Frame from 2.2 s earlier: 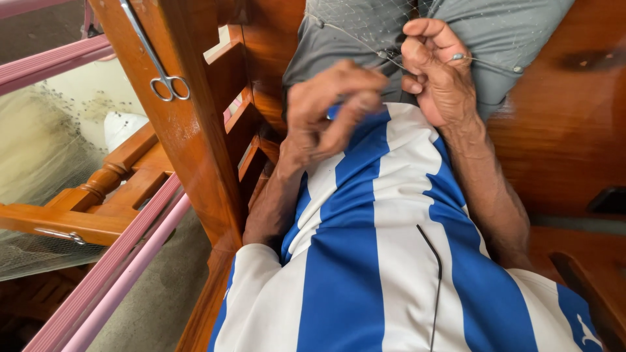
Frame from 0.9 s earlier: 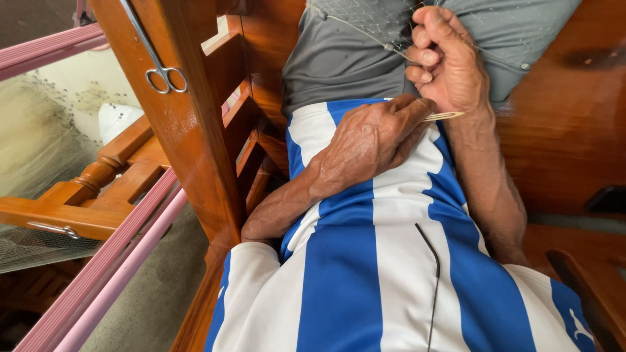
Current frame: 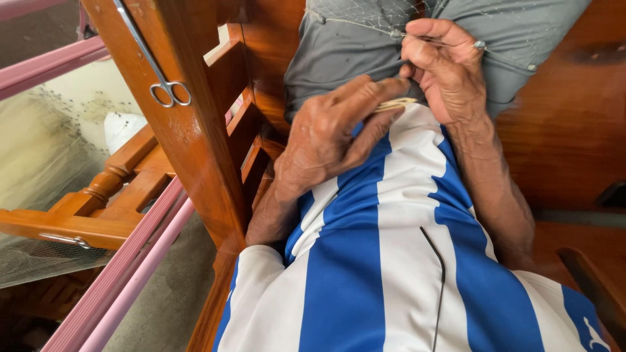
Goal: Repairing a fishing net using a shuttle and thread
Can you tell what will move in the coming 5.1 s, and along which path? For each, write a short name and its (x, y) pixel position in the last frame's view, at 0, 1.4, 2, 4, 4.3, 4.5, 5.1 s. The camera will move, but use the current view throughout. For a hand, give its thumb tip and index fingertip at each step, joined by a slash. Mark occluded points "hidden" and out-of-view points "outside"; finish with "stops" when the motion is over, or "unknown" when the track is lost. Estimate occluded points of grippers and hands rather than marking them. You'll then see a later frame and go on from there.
wooden netting shuttle with thread: (387, 106) (391, 57) (404, 57) hidden hidden (398, 24) (356, 37)
fishing net with weighted edge line: (391, 15) (391, 25) (393, 23) (370, 11) (408, 46) (405, 31) (402, 28)
left hand: (399, 112)/(408, 83) (388, 63)/(377, 62) (398, 63)/(384, 64) unknown
right hand: (409, 45)/(409, 29) (429, 44)/(422, 50) (427, 48)/(418, 54) (420, 27)/(418, 38) (429, 32)/(426, 46) (426, 46)/(427, 56) (428, 38)/(427, 48)

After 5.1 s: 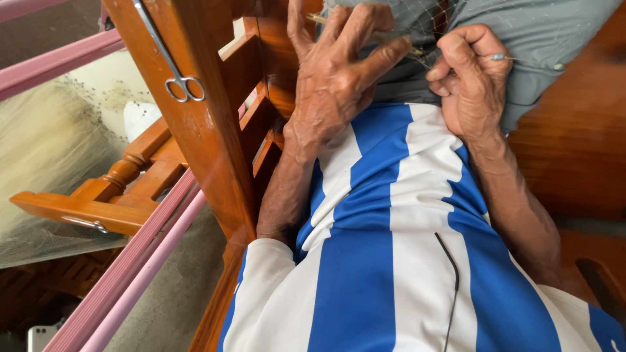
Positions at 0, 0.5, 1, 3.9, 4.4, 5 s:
wooden netting shuttle with thread: (372, 37) (385, 28) (429, 70) hidden hidden (406, 14)
fishing net with weighted edge line: (421, 27) (422, 36) (429, 20) (408, 29) (423, 24) (417, 8)
left hand: (377, 48)/(406, 41) (381, 54)/(412, 29) (415, 69)/(443, 61) unknown
right hand: (448, 38)/(447, 48) (452, 39)/(452, 48) (454, 37)/(454, 50) (450, 21)/(441, 35) (467, 32)/(453, 37) (450, 23)/(451, 31)

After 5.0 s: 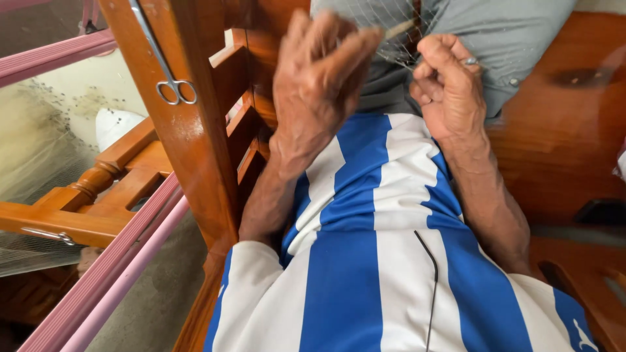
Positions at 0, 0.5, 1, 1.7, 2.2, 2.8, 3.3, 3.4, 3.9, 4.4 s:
wooden netting shuttle with thread: (389, 33) (366, 49) (375, 71) (408, 53) (407, 5) (348, 86) (341, 61) (343, 67) (353, 109) hidden
fishing net with weighted edge line: (396, 29) (373, 14) (377, 18) outside (400, 15) (379, 19) (394, 9) (390, 11) (384, 18) (386, 21)
left hand: (369, 41)/(374, 30) (361, 75)/(355, 60) (359, 75)/(366, 74) (396, 68)/(399, 44) outside (355, 93)/(348, 94) (378, 58)/(388, 66) (376, 72)/(388, 79) (369, 114)/(370, 118) (372, 125)/(400, 94)
right hand: (425, 44)/(426, 51) (419, 45)/(418, 56) (424, 47)/(420, 56) (424, 48)/(418, 70) (422, 35)/(420, 41) (422, 68)/(418, 53) (421, 65)/(431, 36) (421, 65)/(423, 39) (427, 55)/(427, 65) (435, 47)/(434, 59)

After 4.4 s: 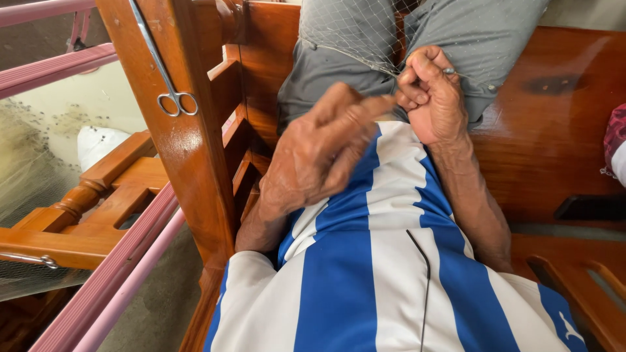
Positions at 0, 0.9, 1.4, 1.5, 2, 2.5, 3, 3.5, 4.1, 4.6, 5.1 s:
wooden netting shuttle with thread: hidden hidden hidden hidden hidden (309, 54) (389, 55) (389, 64) (395, 54) (414, 45) (438, 37)
fishing net with weighted edge line: (372, 34) (359, 26) (356, 33) (360, 32) (394, 58) (376, 40) (380, 27) (374, 31) outside outside outside
right hand: (417, 57)/(417, 67) (416, 71)/(427, 81) (419, 64)/(440, 83) (418, 63)/(441, 83) (420, 49)/(417, 59) (418, 50)/(416, 61) (427, 46)/(418, 56) (428, 49)/(419, 58) (427, 41)/(417, 45) (418, 40)/(408, 50) (417, 36)/(421, 40)

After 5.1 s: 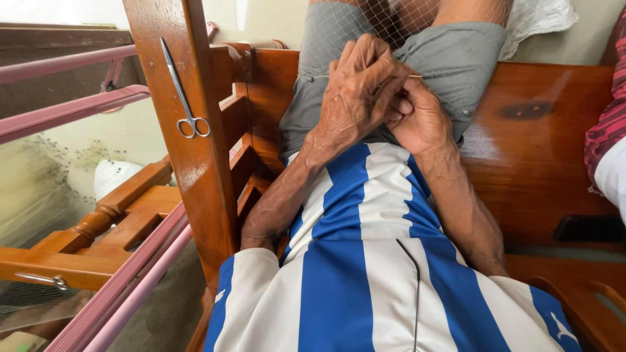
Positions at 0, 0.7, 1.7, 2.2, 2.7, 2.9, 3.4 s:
wooden netting shuttle with thread: (409, 77) hidden (322, 57) (406, 13) (371, 89) (379, 94) (378, 91)
fishing net with weighted edge line: (389, 24) (389, 40) (377, 50) (370, 78) (368, 50) stops
left hand: (403, 72)/(397, 78) (357, 48)/(370, 35) (352, 14)/(359, 26) (442, 27)/(426, 38) (356, 100)/(365, 90) (368, 103)/(372, 97) (371, 101)/(373, 101)
right hand: (398, 77)/(402, 80) (400, 75)/(397, 80) (411, 66)/(405, 73) (391, 83)/(391, 86) (394, 77)/(393, 83) stops

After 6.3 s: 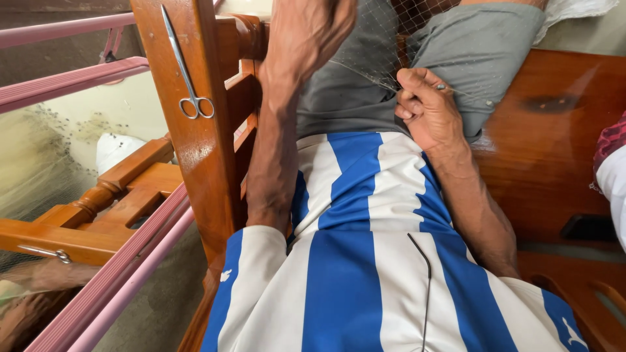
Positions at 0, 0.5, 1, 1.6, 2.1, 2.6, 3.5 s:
wooden netting shuttle with thread: hidden (373, 74) (376, 71) (404, 62) (420, 64) (478, 190) (453, 17)
fishing net with weighted edge line: (383, 44) (387, 39) (389, 36) (397, 15) (402, 12) (383, 36) (376, 65)
right hand: (401, 77)/(407, 81) (411, 71)/(415, 82) (410, 73)/(416, 83) (417, 65)/(419, 86) (419, 67)/(415, 60) (413, 71)/(414, 81) (397, 91)/(396, 75)

